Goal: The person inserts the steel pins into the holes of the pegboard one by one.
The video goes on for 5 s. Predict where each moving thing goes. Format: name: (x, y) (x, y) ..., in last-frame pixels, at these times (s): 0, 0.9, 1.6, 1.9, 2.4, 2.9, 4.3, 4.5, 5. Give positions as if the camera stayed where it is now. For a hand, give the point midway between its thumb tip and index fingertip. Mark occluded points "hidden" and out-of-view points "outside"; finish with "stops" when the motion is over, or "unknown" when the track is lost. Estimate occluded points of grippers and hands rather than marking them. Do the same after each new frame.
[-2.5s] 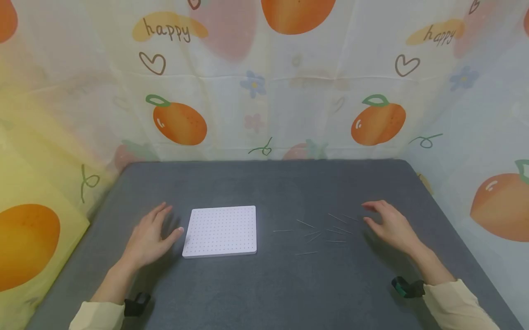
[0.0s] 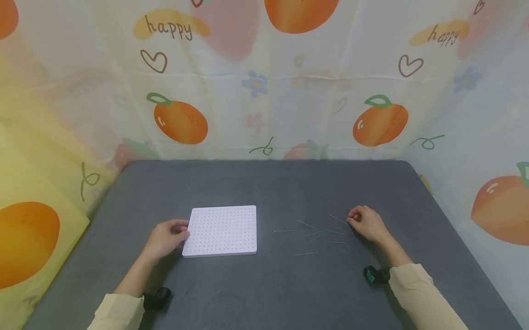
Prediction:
thin steel pin: (349, 218) (348, 218) (342, 213) (334, 208) (312, 205) (293, 205) (236, 219) (231, 219) (224, 218)
right hand: (343, 218) (345, 218) (338, 209) (330, 203) (308, 201) (288, 203) (234, 214) (229, 215) (221, 213)

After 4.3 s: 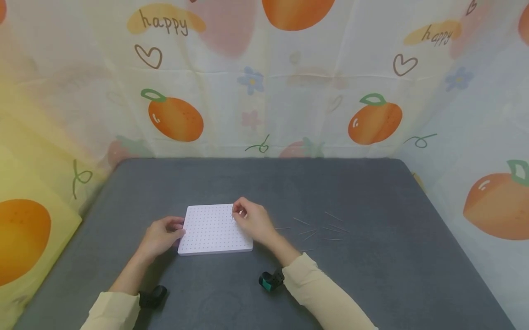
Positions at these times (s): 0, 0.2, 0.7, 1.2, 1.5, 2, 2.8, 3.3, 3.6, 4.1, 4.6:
thin steel pin: (233, 217) (228, 217) (221, 216) stops
right hand: (231, 212) (226, 213) (218, 211) (217, 211) (217, 211) (216, 212) (216, 213) (224, 214) (231, 213) (248, 210) (264, 219)

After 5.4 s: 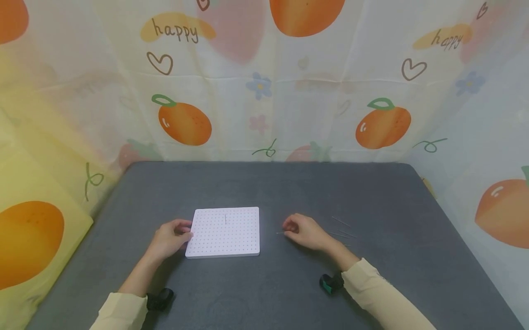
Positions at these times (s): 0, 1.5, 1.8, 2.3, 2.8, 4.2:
thin steel pin: (284, 233) (286, 232) (283, 229) (277, 221) (268, 218) (239, 221)
right hand: (280, 230) (280, 230) (279, 226) (273, 216) (264, 214) (236, 216)

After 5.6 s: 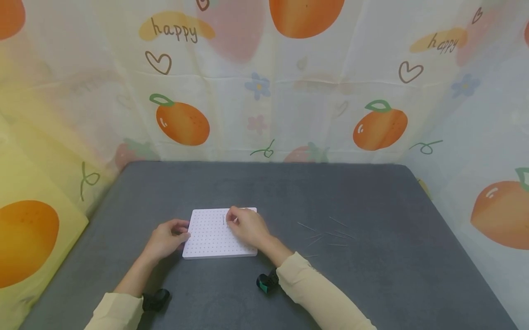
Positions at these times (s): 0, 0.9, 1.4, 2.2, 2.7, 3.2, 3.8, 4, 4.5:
right hand: (225, 221) (224, 221) (235, 220) (257, 222) (277, 228) (295, 236) (301, 247) (302, 250) (300, 253)

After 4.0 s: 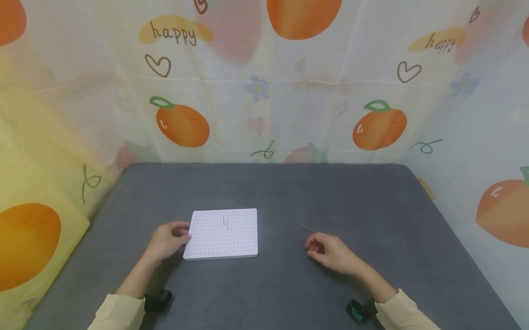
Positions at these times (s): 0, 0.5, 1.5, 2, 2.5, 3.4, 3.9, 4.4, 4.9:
thin steel pin: (307, 258) (307, 258) (306, 257) (304, 249) (298, 233) (269, 229) (253, 230) (243, 224) (235, 219)
right hand: (302, 250) (301, 253) (300, 256) (300, 246) (293, 230) (266, 224) (249, 223) (240, 217) (233, 214)

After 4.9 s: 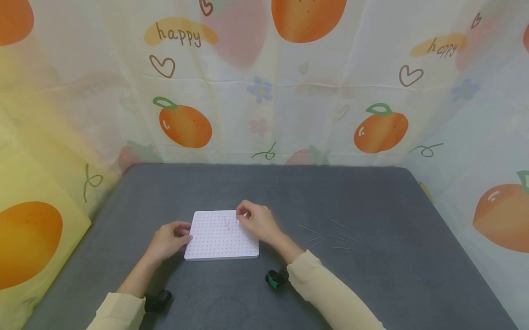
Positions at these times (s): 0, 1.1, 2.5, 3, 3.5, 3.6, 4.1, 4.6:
right hand: (235, 215) (231, 213) (237, 215) (252, 218) (273, 217) (278, 217) (299, 224) (308, 234)

